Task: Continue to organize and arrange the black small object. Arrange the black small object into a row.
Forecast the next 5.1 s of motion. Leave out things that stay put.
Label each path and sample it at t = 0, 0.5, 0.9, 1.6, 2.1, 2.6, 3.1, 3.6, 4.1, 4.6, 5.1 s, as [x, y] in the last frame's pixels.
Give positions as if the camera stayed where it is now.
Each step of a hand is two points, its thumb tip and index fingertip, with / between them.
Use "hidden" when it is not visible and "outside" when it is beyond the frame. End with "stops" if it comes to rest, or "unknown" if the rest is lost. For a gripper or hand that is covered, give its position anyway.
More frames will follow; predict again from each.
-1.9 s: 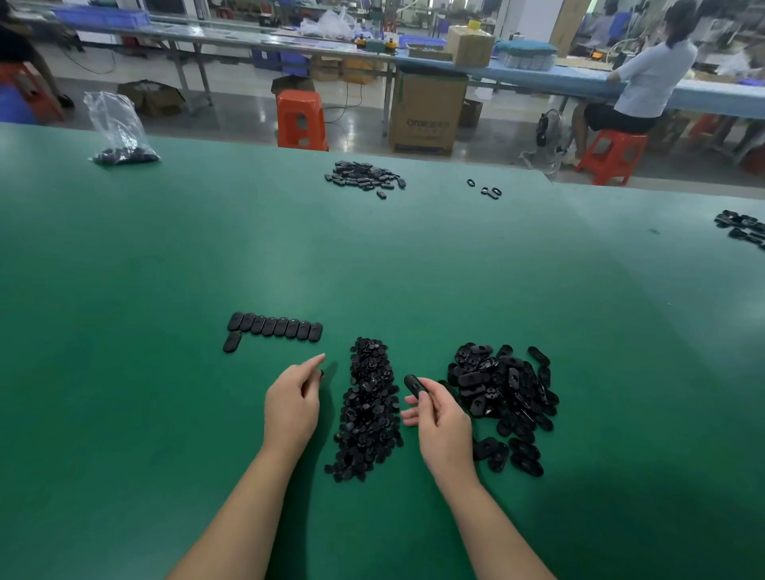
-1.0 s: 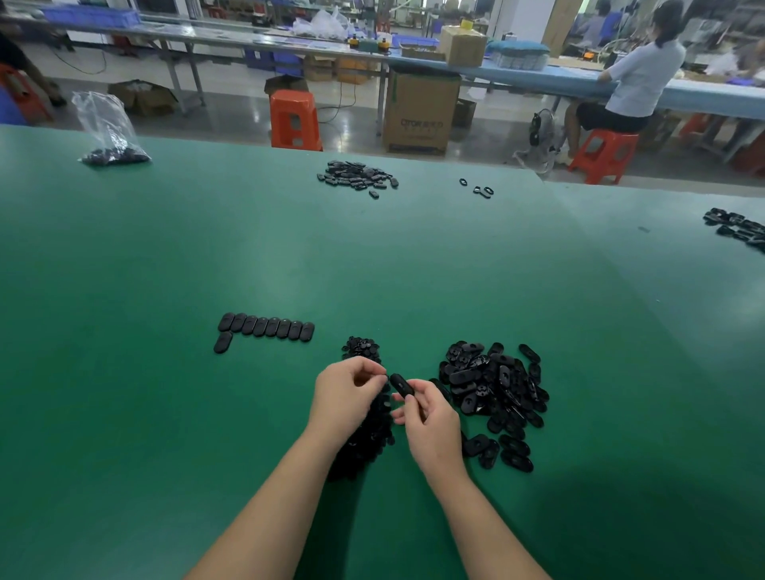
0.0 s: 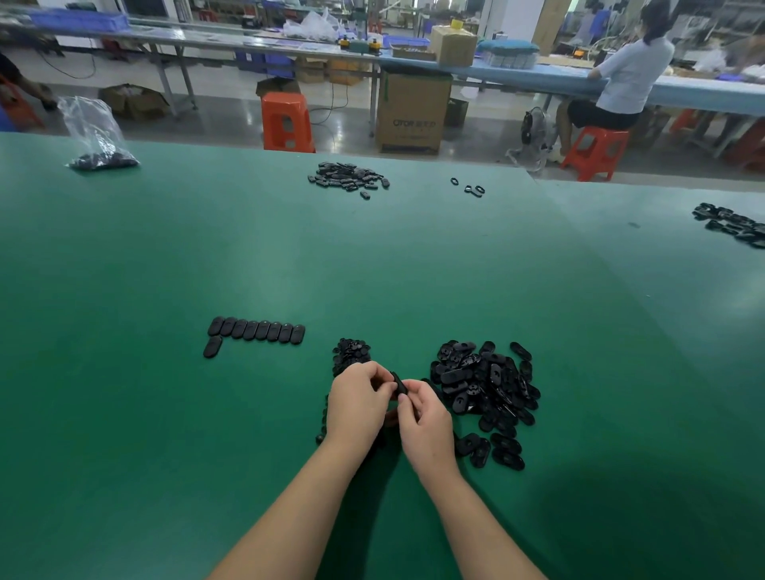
black oval plastic shell: [400, 385] [406, 389] [400, 388] [401, 387] [375, 375] [246, 377] [228, 355] [227, 349] stops
left hand: [388, 384]/[394, 385] [393, 387]/[398, 381] [388, 386]/[396, 379] [389, 384]/[398, 379] [367, 383]/[371, 369] [250, 381]/[242, 371] [218, 370]/[225, 351] [221, 367]/[227, 344] [224, 364]/[226, 344] [237, 358]/[236, 342] [333, 371]/[326, 373]
right hand: [404, 397]/[398, 389] [403, 395]/[399, 391] [400, 396]/[395, 395] [401, 392]/[394, 392] [400, 390]/[397, 386] [399, 390]/[394, 388] [397, 392]/[390, 391] [396, 392]/[389, 393] [395, 394]/[387, 395] [395, 393]/[388, 396] [386, 399]/[381, 400]

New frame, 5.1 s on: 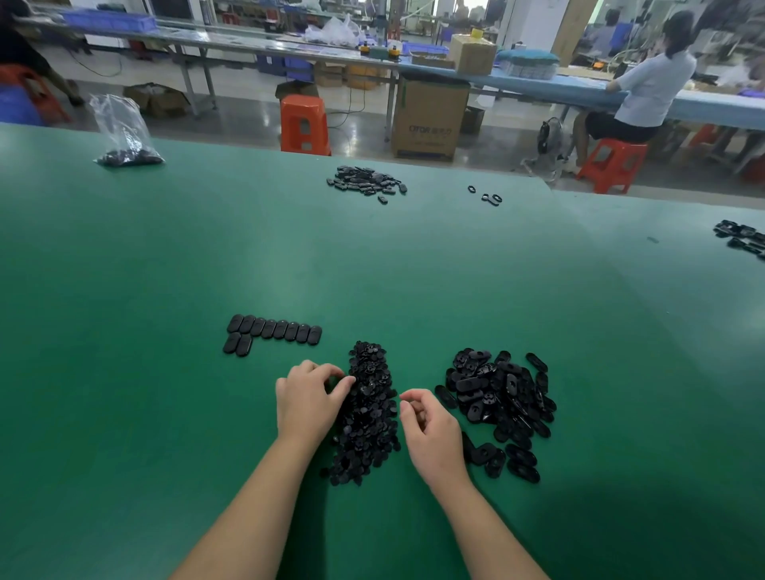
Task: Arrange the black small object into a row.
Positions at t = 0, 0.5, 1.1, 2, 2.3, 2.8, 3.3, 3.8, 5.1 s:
black oval plastic shell: [483, 454] [472, 447] [459, 438] [410, 391] [411, 393] [414, 396] [407, 397] [406, 394] [412, 391]
small black plastic insert: hidden [349, 383] [347, 387] [335, 372] [337, 374] [333, 373] [340, 364] [392, 386] [396, 385]
left hand: [350, 374]/[342, 375] [345, 380]/[342, 385] [347, 382]/[344, 389] [329, 375]/[334, 363] [330, 375]/[337, 371] [328, 375]/[333, 371] [337, 368]/[344, 359] [388, 391]/[390, 388] [391, 387]/[395, 384]
right hand: [402, 404]/[398, 405] [412, 413]/[402, 407] [456, 434]/[453, 417] [409, 400]/[412, 384] [411, 402]/[410, 392] [418, 400]/[411, 398] [410, 399]/[407, 399] [412, 400]/[412, 396] [408, 398]/[407, 392]

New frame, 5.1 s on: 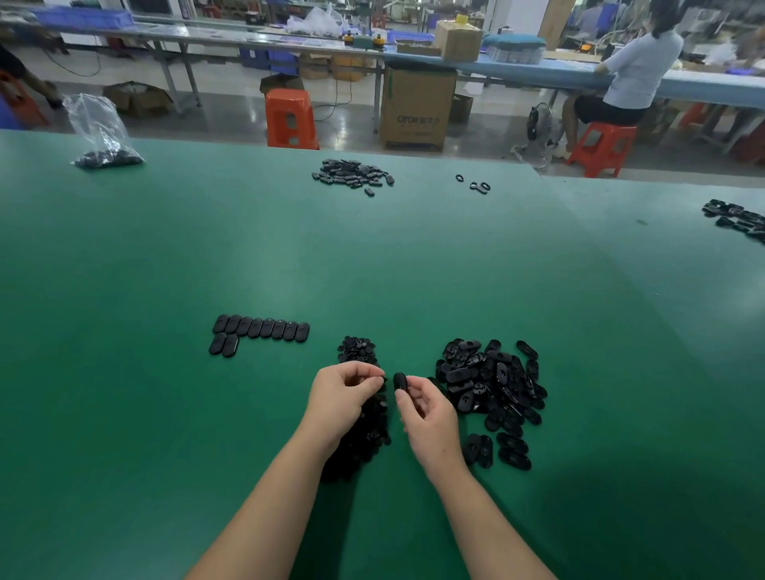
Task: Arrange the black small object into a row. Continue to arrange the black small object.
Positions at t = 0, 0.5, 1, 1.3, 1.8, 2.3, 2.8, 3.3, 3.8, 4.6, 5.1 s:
black oval plastic shell: [400, 384] [399, 387] [399, 386] [395, 384] [399, 385] [400, 382] [402, 385] [403, 386] [399, 385] [262, 371] [247, 351]
left hand: [379, 381]/[383, 378] [389, 384]/[395, 384] [390, 380]/[394, 382] [392, 384]/[392, 366] [398, 391]/[394, 390] [396, 387]/[398, 385] [391, 389]/[391, 389] [392, 387]/[398, 384] [389, 388]/[403, 375] [257, 377]/[258, 371] [251, 361]/[244, 344]

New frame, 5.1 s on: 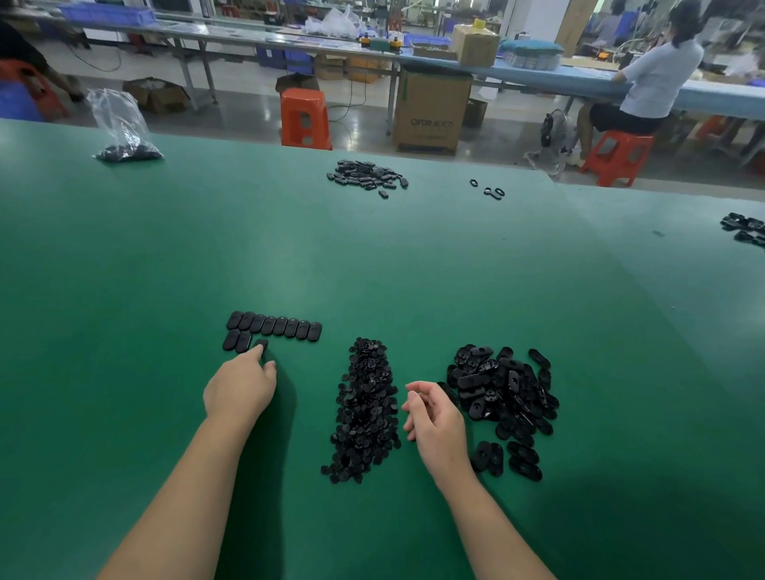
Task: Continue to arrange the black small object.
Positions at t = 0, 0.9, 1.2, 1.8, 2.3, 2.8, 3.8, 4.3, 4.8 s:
black oval plastic shell: [482, 456] [482, 456] [482, 456] [471, 439] [462, 426] [436, 393] [416, 387] stops
small black plastic insert: hidden hidden hidden [345, 378] [346, 378] [339, 373] [329, 370] stops
left hand: [264, 358]/[257, 341] [337, 369]/[341, 361] [338, 372]/[349, 367] [339, 376]/[345, 375] [342, 375]/[345, 373] [331, 371]/[339, 371] [326, 372]/[328, 375] [331, 376]/[335, 365] [331, 372]/[332, 367]
right hand: [411, 395]/[403, 393] [408, 396]/[400, 395] [397, 406]/[388, 405] [466, 434]/[464, 418] [452, 435]/[458, 416] [441, 396]/[439, 388] [417, 396]/[416, 388] [414, 399]/[415, 375] [423, 395]/[415, 385]

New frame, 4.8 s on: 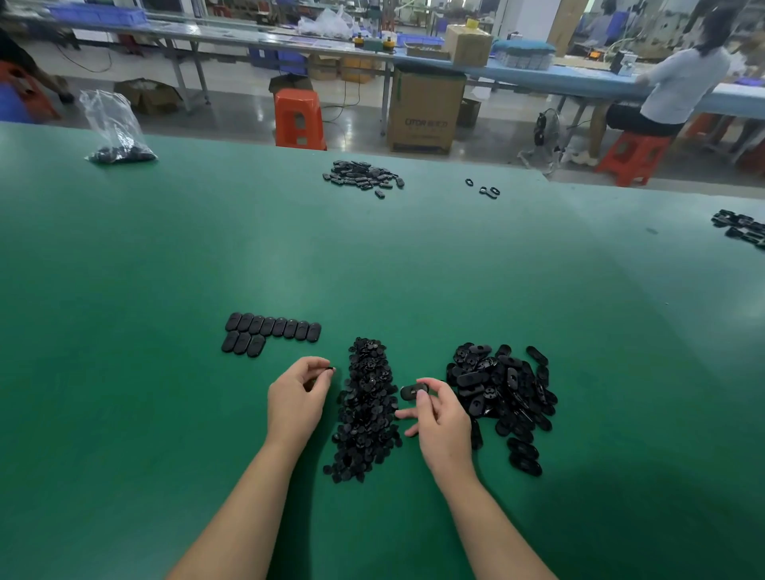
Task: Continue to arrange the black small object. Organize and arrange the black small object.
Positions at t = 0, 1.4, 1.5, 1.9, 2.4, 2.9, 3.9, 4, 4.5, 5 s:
black oval plastic shell: [414, 391] [417, 384] [417, 384] [422, 383] [420, 386] [418, 387] [367, 360] [313, 356] [276, 368] [270, 350]
small black plastic insert: [331, 368] [409, 380] [408, 380] hidden hidden hidden hidden hidden hidden hidden
left hand: [331, 372]/[332, 367] [406, 381]/[405, 386] [407, 380]/[406, 386] [411, 387]/[419, 385] [409, 386]/[413, 383] [410, 387]/[413, 386] [359, 366]/[361, 352] [311, 361]/[310, 355] [272, 376]/[269, 367] [269, 361]/[263, 342]

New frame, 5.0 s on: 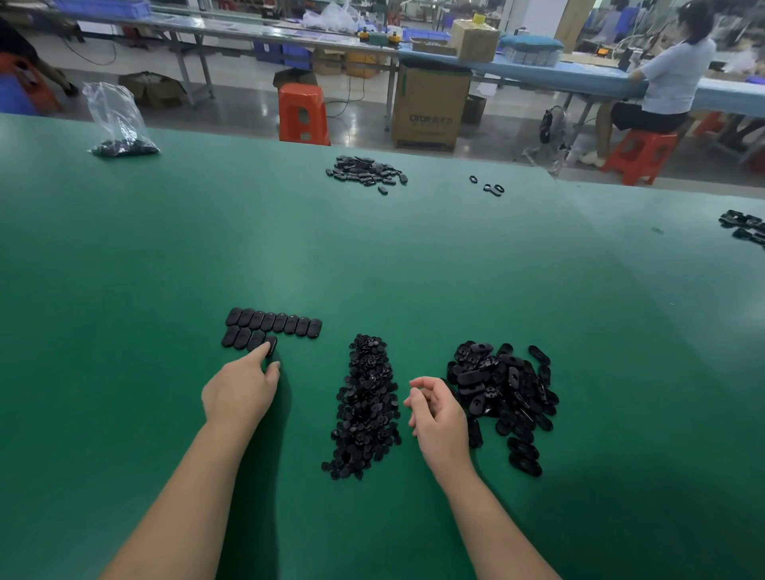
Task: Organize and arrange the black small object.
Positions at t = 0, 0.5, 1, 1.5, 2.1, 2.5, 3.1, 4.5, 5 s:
black oval plastic shell: hidden hidden hidden [448, 391] [443, 386] [419, 395] [413, 388] [420, 388] [421, 386]
left hand: [269, 356]/[263, 338] [270, 351]/[263, 332] [326, 364]/[332, 355] [347, 374]/[342, 363] [338, 374]/[342, 364] [340, 376]/[344, 366] [326, 371]/[336, 367] [323, 377]/[327, 353] [323, 374]/[327, 358]
right hand: [414, 391]/[407, 389] [412, 391]/[406, 391] [412, 392]/[406, 391] [402, 399]/[395, 393] [433, 394]/[444, 387] [415, 396]/[419, 388] [420, 391]/[417, 376] [424, 391]/[423, 389] [428, 393]/[423, 388]

